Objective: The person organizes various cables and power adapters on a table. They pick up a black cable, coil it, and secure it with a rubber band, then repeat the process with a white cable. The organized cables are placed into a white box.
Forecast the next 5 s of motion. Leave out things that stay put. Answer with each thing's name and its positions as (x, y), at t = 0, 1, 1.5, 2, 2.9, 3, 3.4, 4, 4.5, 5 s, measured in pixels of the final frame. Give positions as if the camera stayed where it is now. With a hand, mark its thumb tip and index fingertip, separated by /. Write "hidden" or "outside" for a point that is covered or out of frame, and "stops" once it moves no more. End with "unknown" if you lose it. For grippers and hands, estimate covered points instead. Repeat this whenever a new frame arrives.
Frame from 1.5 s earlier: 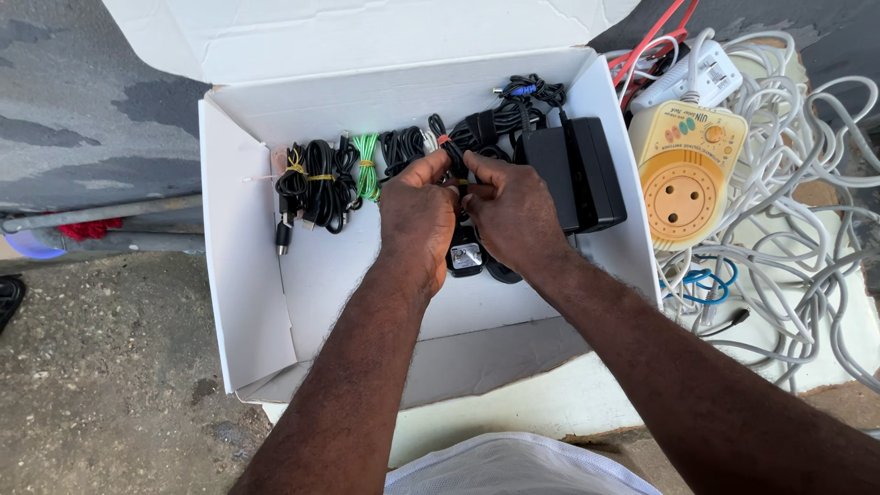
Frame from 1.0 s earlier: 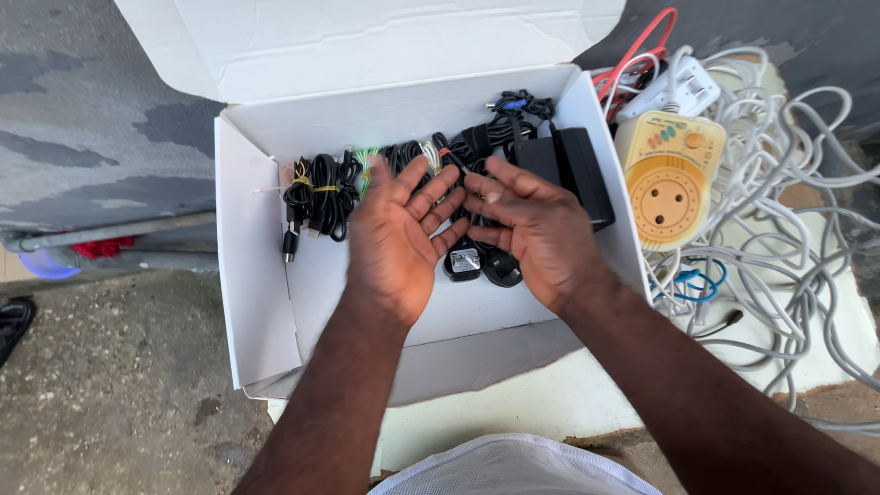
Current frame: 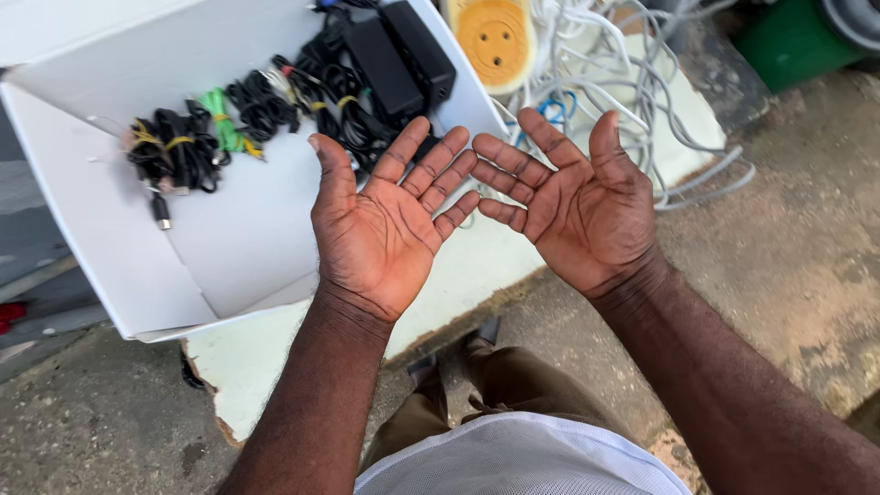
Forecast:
thin white cable: hidden (573, 163) (540, 165) (558, 150) (607, 182) (614, 187) (638, 177) (624, 182) (659, 218) (634, 219)
left hand: (309, 144)/(431, 122) (551, 176)/(547, 165) (511, 151)/(484, 151) (529, 124)/(509, 129) (548, 144)/(554, 165) (560, 148)/(561, 152) (625, 196)/(649, 202) (551, 112)/(554, 113) (545, 134)/(521, 127) (553, 141)/(546, 149)
right hand: (618, 113)/(514, 116) (586, 191)/(573, 151) (584, 180)/(570, 146) (592, 168)/(581, 139) (661, 157)/(633, 107) (672, 163)/(627, 119) (631, 122)/(597, 151) (654, 127)/(632, 86) (710, 148)/(692, 98) (654, 152)/(626, 133)

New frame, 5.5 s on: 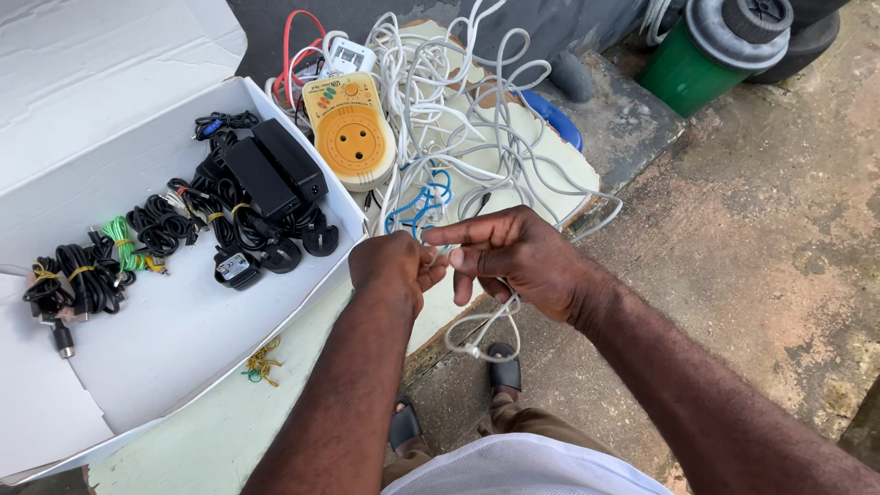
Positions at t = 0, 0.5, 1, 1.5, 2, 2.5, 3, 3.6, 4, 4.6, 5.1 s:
thin white cable: (478, 289) (466, 244) (457, 228) (452, 239) (454, 231) (457, 233) (468, 223) (435, 230) (414, 239) (437, 309) (492, 333)
left hand: (420, 246)/(422, 245) (387, 208)/(387, 191) (349, 205)/(350, 196) (339, 204)/(339, 196) (390, 196)/(419, 191) (433, 201)/(435, 205) (450, 192)/(445, 175) (347, 166)/(354, 150) (298, 166)/(307, 158) (388, 202)/(401, 199) (462, 285)/(476, 271)
right hand: (454, 259)/(426, 241) (461, 249)/(454, 229) (475, 187)/(443, 178) (468, 161)/(443, 194) (465, 199)/(462, 198) (466, 222)/(448, 215) (473, 203)/(467, 190) (484, 182)/(477, 195) (478, 198)/(470, 217) (434, 260)/(420, 242) (547, 249)/(546, 221)

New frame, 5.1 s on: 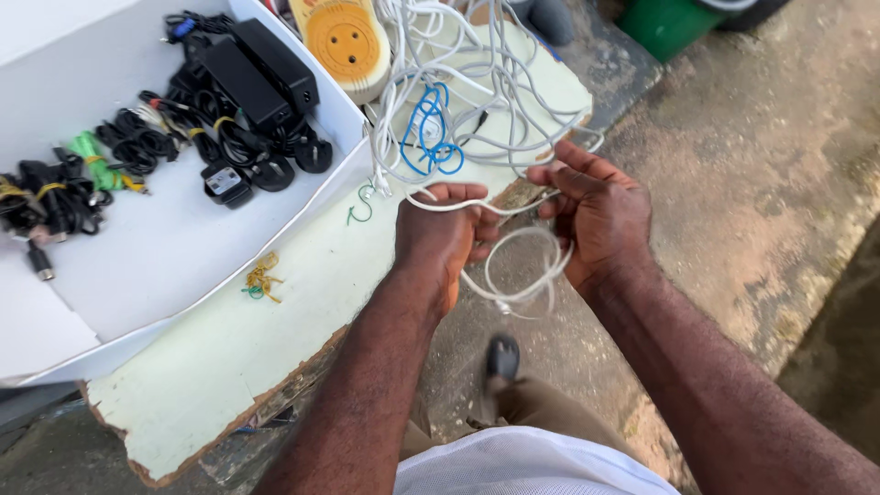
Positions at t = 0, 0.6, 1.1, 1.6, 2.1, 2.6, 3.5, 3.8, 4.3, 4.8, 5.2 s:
thin white cable: (502, 254) (537, 241) (614, 306) (614, 337) (557, 324) (551, 287) (620, 301) (628, 283) (617, 276) (594, 243) (575, 251)
left hand: (473, 207)/(486, 195) (516, 296)/(449, 239) (628, 315)/(627, 297) (630, 277)/(621, 284) (506, 236)/(506, 228) (551, 279)/(542, 271) (598, 270)/(607, 266) (588, 241)/(581, 207) (578, 240)/(572, 208) (538, 222)/(532, 189) (552, 211)/(557, 194)
right hand: (559, 166)/(556, 144) (648, 211)/(638, 171) (660, 278)/(640, 226) (654, 292)/(641, 247) (581, 321)/(557, 292) (580, 277)/(571, 251) (647, 263)/(638, 236) (659, 262)/(642, 250) (652, 251)/(641, 225) (651, 247)/(640, 225) (650, 244)/(635, 225)

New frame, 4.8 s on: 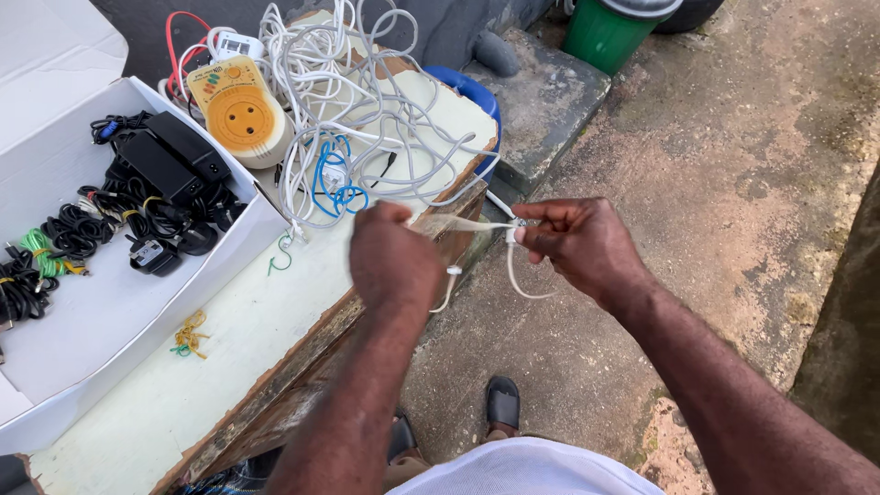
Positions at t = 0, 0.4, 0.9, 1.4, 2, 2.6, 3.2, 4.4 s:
thin white cable: (474, 241) (460, 251) (459, 244) (454, 236) (471, 249) (422, 251) (436, 271) (467, 272)
left hand: (423, 231)/(409, 203) (431, 219)/(435, 203) (432, 198)/(439, 197) (444, 190)/(446, 193) (455, 178)/(460, 180) (374, 175)/(390, 169) (421, 223)/(432, 225) (454, 247)/(469, 268)
right hand: (520, 233)/(513, 216) (518, 231)/(508, 217) (502, 221)/(490, 210) (492, 215)/(485, 207) (468, 205)/(462, 207) (438, 270)/(431, 264) (438, 237)/(424, 215) (455, 244)/(448, 229)

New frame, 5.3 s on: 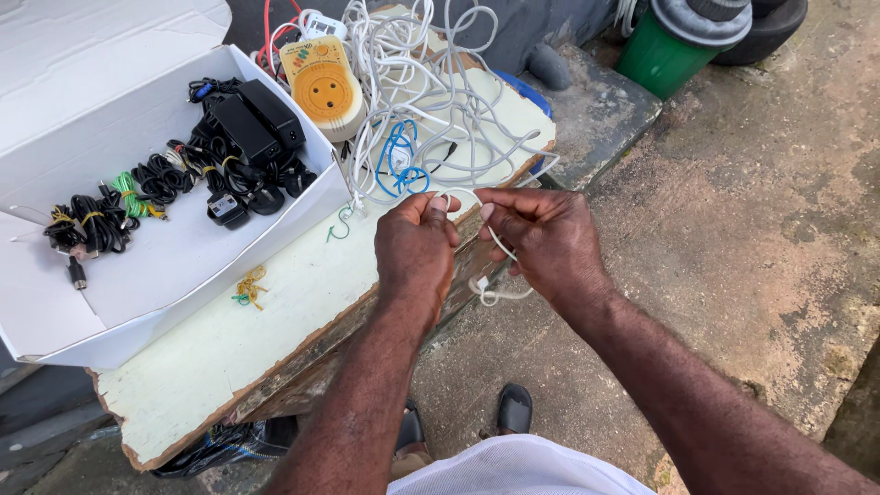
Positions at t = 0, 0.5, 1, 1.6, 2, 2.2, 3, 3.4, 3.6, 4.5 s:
thin white cable: (481, 234) (458, 221) (467, 220) (471, 224) (485, 226) (462, 224) (480, 261) (481, 261) (459, 267) (478, 236)
left hand: (439, 197)/(458, 206) (443, 192)/(468, 188) (456, 197)/(484, 200) (465, 196)/(482, 188) (486, 214)/(507, 212) (453, 193)/(477, 200) (500, 227)/(506, 251) (505, 239)/(512, 263) (454, 185)/(469, 201) (483, 226)/(481, 236)
right hand: (487, 214)/(474, 200) (465, 227)/(457, 202) (472, 227)/(464, 200) (469, 229)/(462, 211) (496, 230)/(490, 202) (484, 224)/(483, 187) (511, 235)/(491, 207) (508, 227)/(498, 216) (476, 241)/(472, 215) (494, 227)/(482, 217)

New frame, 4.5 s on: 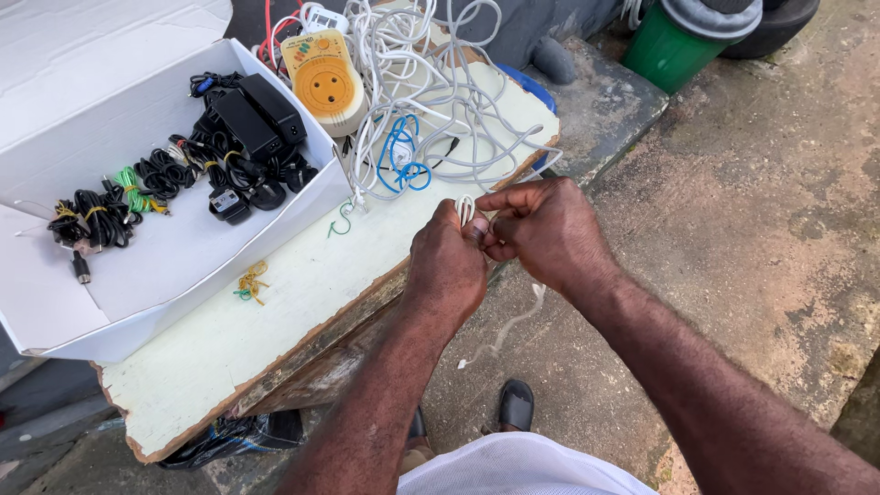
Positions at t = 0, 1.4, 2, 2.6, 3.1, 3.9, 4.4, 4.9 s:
thin white cable: (474, 231) (489, 247) (441, 218) (441, 235) (437, 233) (466, 227) (497, 241) (487, 241)
left hand: (479, 222)/(478, 231) (475, 240)/(473, 251) (418, 183)/(446, 217) (404, 196)/(443, 206) (399, 199)/(432, 204) (465, 213)/(472, 228) (496, 243)/(489, 240) (488, 255)/(476, 250)
right hand: (491, 223)/(479, 212) (492, 228)/(489, 216) (451, 227)/(436, 213) (448, 243)/(440, 245) (439, 243)/(435, 232) (479, 230)/(474, 212) (509, 229)/(497, 218) (497, 227)/(497, 220)

